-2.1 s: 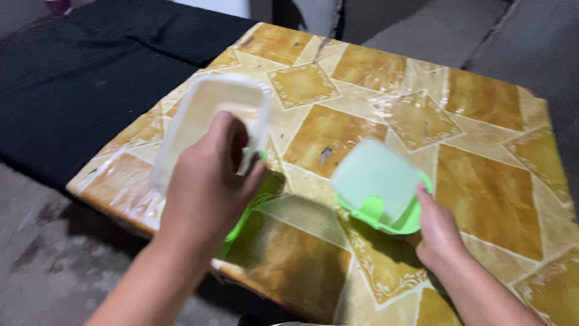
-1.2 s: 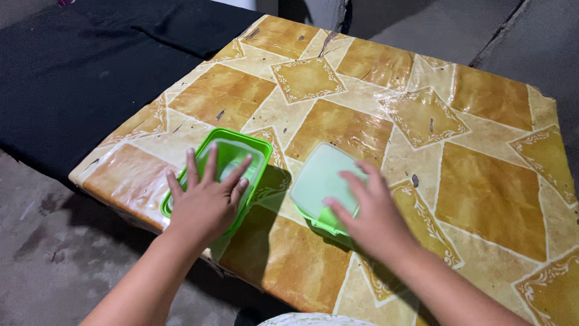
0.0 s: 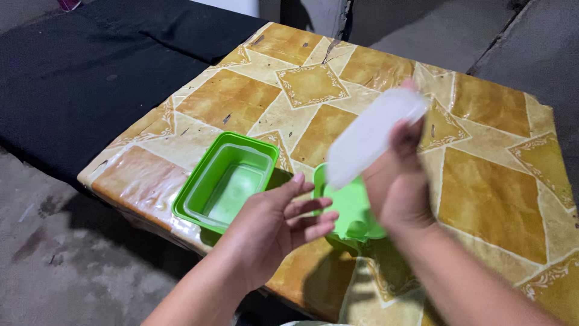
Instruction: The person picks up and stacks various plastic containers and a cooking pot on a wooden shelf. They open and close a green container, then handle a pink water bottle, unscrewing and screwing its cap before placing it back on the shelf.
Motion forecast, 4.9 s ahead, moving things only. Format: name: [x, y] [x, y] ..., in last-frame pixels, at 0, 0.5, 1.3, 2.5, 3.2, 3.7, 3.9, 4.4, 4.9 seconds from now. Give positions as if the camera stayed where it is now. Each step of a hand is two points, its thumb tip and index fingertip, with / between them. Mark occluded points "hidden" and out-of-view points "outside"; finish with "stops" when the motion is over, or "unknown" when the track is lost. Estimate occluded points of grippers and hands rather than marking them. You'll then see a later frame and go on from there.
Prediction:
clear plastic container: [229, 184] [230, 199] [231, 221] [255, 236] [262, 249] [275, 253] [272, 267] outside outside
dark green rectangular container: [227, 183] [227, 183] [238, 186] [254, 197] [262, 252] [277, 256] [274, 270] outside outside
translucent white lid: [375, 136] [224, 180] [245, 180] [254, 194] [261, 242] [242, 301] outside outside outside
light green square container: [351, 206] [351, 206] [351, 206] [370, 199] [227, 203] [251, 221] [255, 276] hidden hidden
left hand: [294, 184]/[308, 191] [187, 160]/[184, 159] [211, 172]/[205, 169] [210, 195]/[209, 193] [206, 193]/[224, 196] [228, 209]/[231, 196] [200, 227]/[211, 211] outside unknown
right hand: [410, 134]/[412, 90] [253, 211]/[263, 184] [266, 203]/[281, 171] [397, 199]/[406, 193] [285, 176]/[297, 176] [298, 181]/[273, 194] [287, 188]/[261, 200] outside outside

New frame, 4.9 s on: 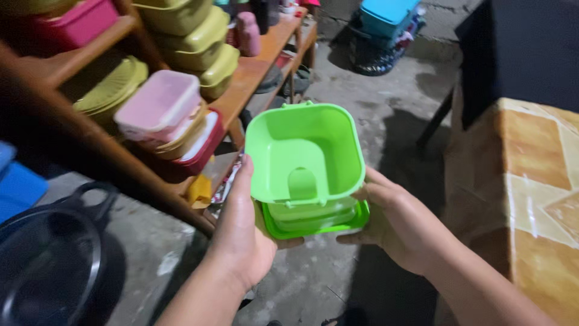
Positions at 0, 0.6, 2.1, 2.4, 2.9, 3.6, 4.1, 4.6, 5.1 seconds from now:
clear plastic container: [314, 216] [262, 156] hidden hidden hidden hidden hidden hidden hidden
dark green rectangular container: [316, 222] [267, 166] [103, 93] [76, 101] [46, 93] [29, 86] [30, 67] [27, 69] [12, 69]
translucent white lid: [312, 209] [260, 151] [81, 78] [54, 83] [43, 78] [26, 69] hidden hidden hidden
light green square container: [305, 155] [250, 97] [34, 47] [11, 55] outside outside outside outside outside
left hand: [243, 153]/[281, 148] [201, 150]/[215, 150] [83, 76]/[102, 85] [59, 90]/[64, 127] [13, 76]/[20, 100] [50, 40]/outside [61, 32]/outside [46, 49]/outside [67, 70]/outside
right hand: [351, 185]/[328, 165] [297, 136]/[278, 122] [102, 35]/[90, 46] [91, 46]/[88, 61] outside outside outside outside outside

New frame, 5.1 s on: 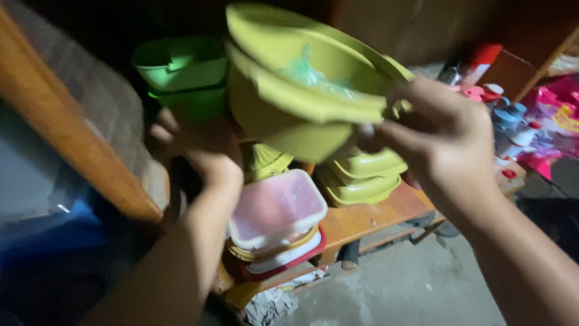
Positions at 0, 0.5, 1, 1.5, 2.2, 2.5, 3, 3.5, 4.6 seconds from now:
olive-yellow round bowl: [308, 86] [366, 171] [394, 178] [429, 179] [345, 122] [220, 27] [223, 18] [192, 45] [192, 45]
pink container with yellow lid: [259, 83] [266, 77] [278, 84] [279, 145] [233, 113] [271, 87] stops
left hand: [217, 116]/[169, 96] [240, 82]/[238, 87] [232, 101]/[230, 102] [219, 164]/[217, 168] [217, 91]/[226, 90] [213, 116]/[203, 119] [172, 89]/[149, 96] [213, 140]/[207, 129] [322, 253]/[308, 206]
right hand: [366, 128]/[378, 109] [403, 222]/[406, 205] [421, 225]/[424, 208] [458, 214]/[463, 191] [377, 110]/[386, 96] outside/[279, 0] [265, 40]/[266, 40] [262, 71]/[269, 41] [324, 230]/[291, 214]

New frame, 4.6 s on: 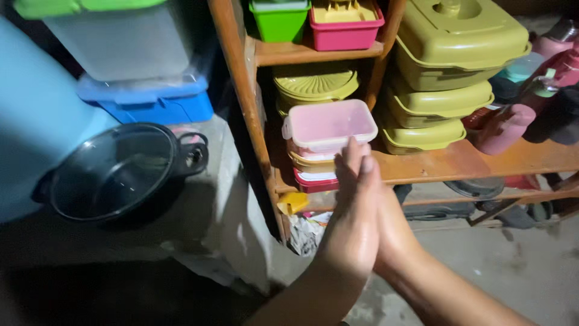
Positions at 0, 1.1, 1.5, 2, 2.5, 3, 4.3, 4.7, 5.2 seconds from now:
left hand: [360, 174]/[354, 144] [84, 225]/[79, 211] [91, 251]/[48, 205] [106, 307]/[113, 254] [179, 287]/[193, 237] [207, 277]/[218, 229] [535, 323]/[574, 270] outside outside
right hand: [364, 170]/[337, 159] [187, 201]/[195, 195] [204, 215]/[220, 217] [150, 284]/[187, 230] [223, 292]/[255, 253] [229, 271]/[259, 226] outside outside outside

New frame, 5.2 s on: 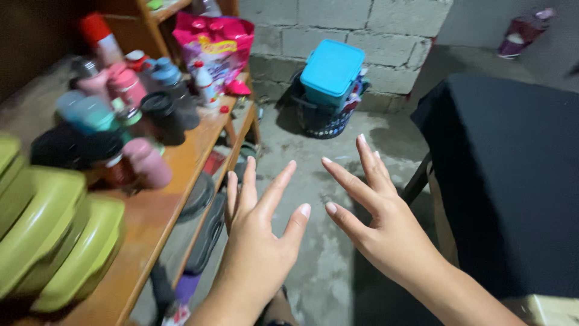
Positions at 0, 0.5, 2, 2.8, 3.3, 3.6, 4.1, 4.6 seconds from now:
pink water bottle: [150, 166] [150, 166] [150, 166] [156, 184] [170, 154] [304, 128] outside outside
pink bottle cap with strap: [138, 150] [138, 150] [138, 150] [144, 163] [160, 139] [294, 100] outside outside
left hand: [305, 213]/[293, 166] [265, 89]/[267, 57] [251, 170]/[221, 154] [163, 171]/[128, 154] [175, 150]/[154, 130] [300, 135]/[303, 96] outside outside
right hand: [329, 213]/[324, 163] [285, 96]/[287, 63] [277, 129]/[257, 109] [247, 113]/[241, 92] [281, 136]/[286, 116] [317, 161]/[349, 119] outside outside

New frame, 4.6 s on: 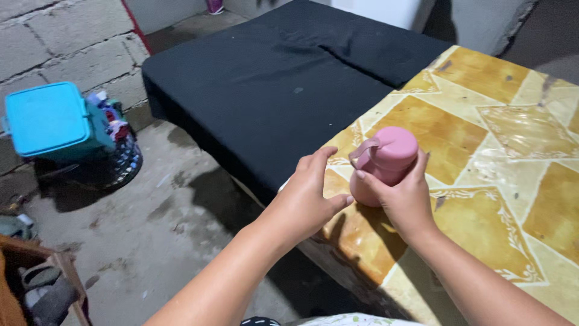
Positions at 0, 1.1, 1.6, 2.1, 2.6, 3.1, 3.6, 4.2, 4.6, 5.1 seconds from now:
pink water bottle: [380, 174] [390, 188] [384, 172] [383, 171] [385, 172] [385, 178] [382, 183] [385, 179] [383, 179] [378, 180]
pink bottle cap with strap: [394, 147] [422, 157] [326, 162] [332, 161] [358, 130] [417, 145] [418, 151] [414, 143] [409, 144] [413, 146]
left hand: [348, 202]/[329, 152] [397, 192]/[413, 151] [301, 149]/[315, 161] [306, 147]/[328, 160] [348, 119]/[349, 120] [394, 174]/[404, 131] [400, 180]/[423, 143] [403, 181]/[399, 117] [401, 172]/[393, 128] [391, 168]/[418, 155]
right hand: [361, 176]/[406, 145] [356, 185]/[381, 162] [353, 185]/[394, 149] [355, 184]/[394, 147] [356, 185]/[394, 147] [356, 183]/[393, 140] [355, 184]/[392, 148] [351, 186]/[377, 149] [354, 184]/[393, 141] [354, 184]/[391, 149]

